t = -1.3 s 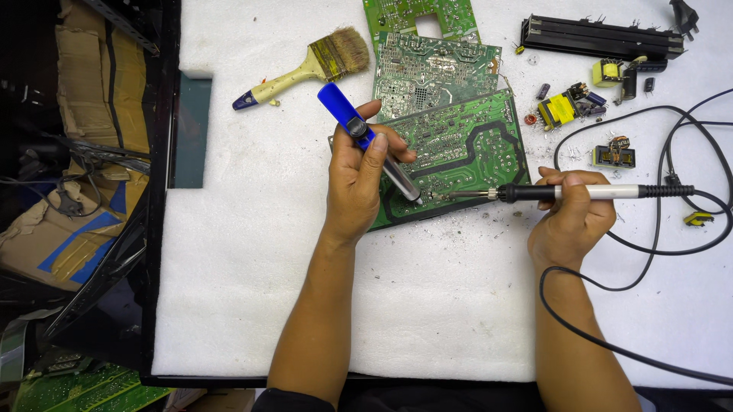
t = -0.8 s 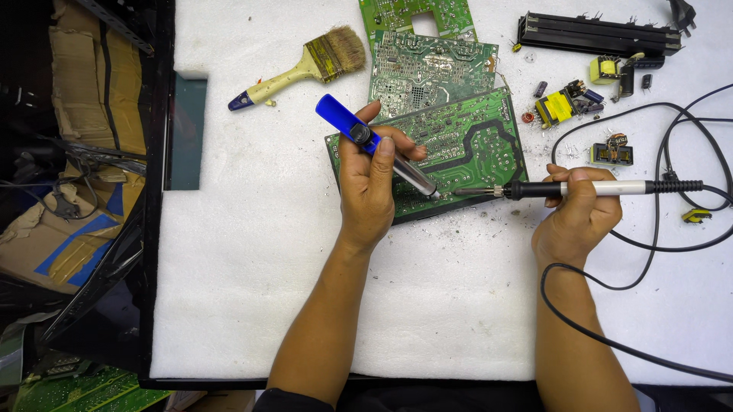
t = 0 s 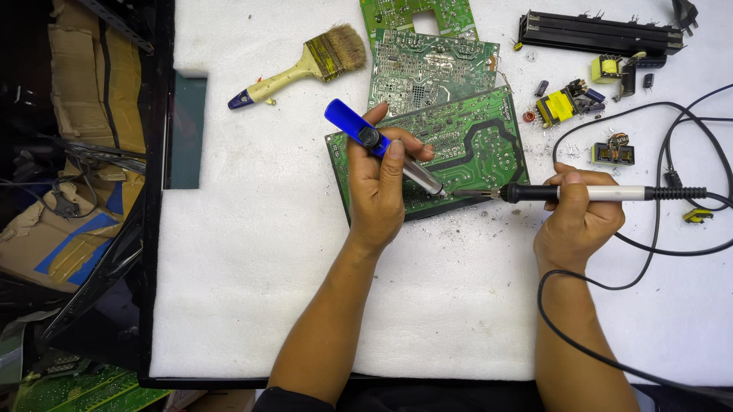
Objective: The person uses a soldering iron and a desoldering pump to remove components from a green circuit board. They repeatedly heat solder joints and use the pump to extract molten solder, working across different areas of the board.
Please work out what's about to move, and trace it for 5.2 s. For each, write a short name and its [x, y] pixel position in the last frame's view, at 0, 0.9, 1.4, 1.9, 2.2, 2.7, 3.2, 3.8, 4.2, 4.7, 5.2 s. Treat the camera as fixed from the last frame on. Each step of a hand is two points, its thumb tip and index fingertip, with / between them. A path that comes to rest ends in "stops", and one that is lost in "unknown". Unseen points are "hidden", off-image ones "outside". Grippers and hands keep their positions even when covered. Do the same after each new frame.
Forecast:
blue and silver desoldering pump: [386, 149] [398, 153] [415, 163] [284, 165] [288, 152] [344, 154] [331, 159] [331, 167] stops
black and white soldering iron: [569, 193] [562, 220] [621, 183] [562, 185] [551, 188] [519, 202] [521, 226] [492, 265] [487, 271] [478, 281] [474, 276]
left hand: [395, 145]/[384, 110] [414, 152]/[398, 115] [433, 165]/[429, 133] [216, 144]/[295, 175] [257, 130]/[240, 91] [329, 134]/[353, 112] [332, 134]/[345, 133] [325, 134]/[336, 150] stops
right hand: [576, 174]/[561, 177] [547, 200]/[544, 207] [641, 172]/[628, 177] [576, 170]/[553, 179] [565, 175]/[544, 181] [520, 187]/[501, 194] [520, 215]/[512, 213] [488, 260]/[485, 249] [481, 264]/[480, 254] [464, 273]/[468, 263] [460, 270]/[466, 259]

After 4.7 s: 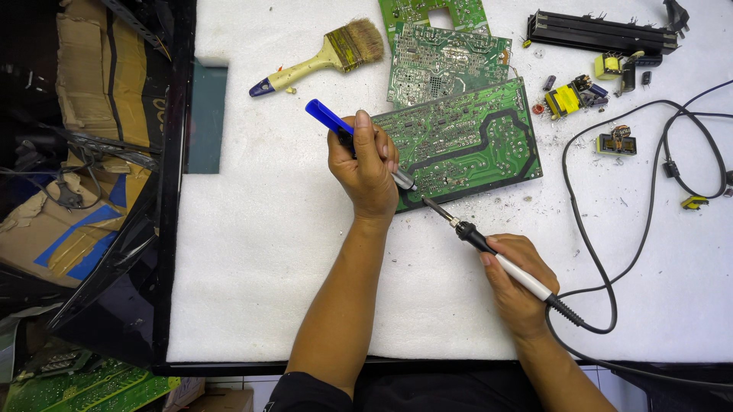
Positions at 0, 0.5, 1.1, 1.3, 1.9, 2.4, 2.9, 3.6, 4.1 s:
blue and silver desoldering pump: [362, 147] [362, 147] [360, 146] [363, 146] [380, 145] [383, 148] [383, 149] [370, 134] [359, 147]
black and white soldering iron: [498, 259] [494, 254] [512, 244] [519, 238] [529, 180] [502, 126] [481, 124] [477, 122] [490, 123]
left hand: [359, 115]/[369, 131] [361, 115]/[370, 132] [359, 112]/[369, 132] [365, 114]/[374, 134] [398, 124]/[395, 140] [400, 126]/[399, 144] [399, 125]/[400, 144] [376, 125]/[381, 102] [364, 138]/[355, 111]
right hand: [484, 252]/[489, 242] [480, 249]/[486, 238] [504, 237]/[499, 231] [513, 229]/[503, 223] [515, 169]/[511, 172] [476, 131]/[476, 139] [454, 135]/[459, 143] [449, 133]/[454, 138] [463, 134]/[466, 137]

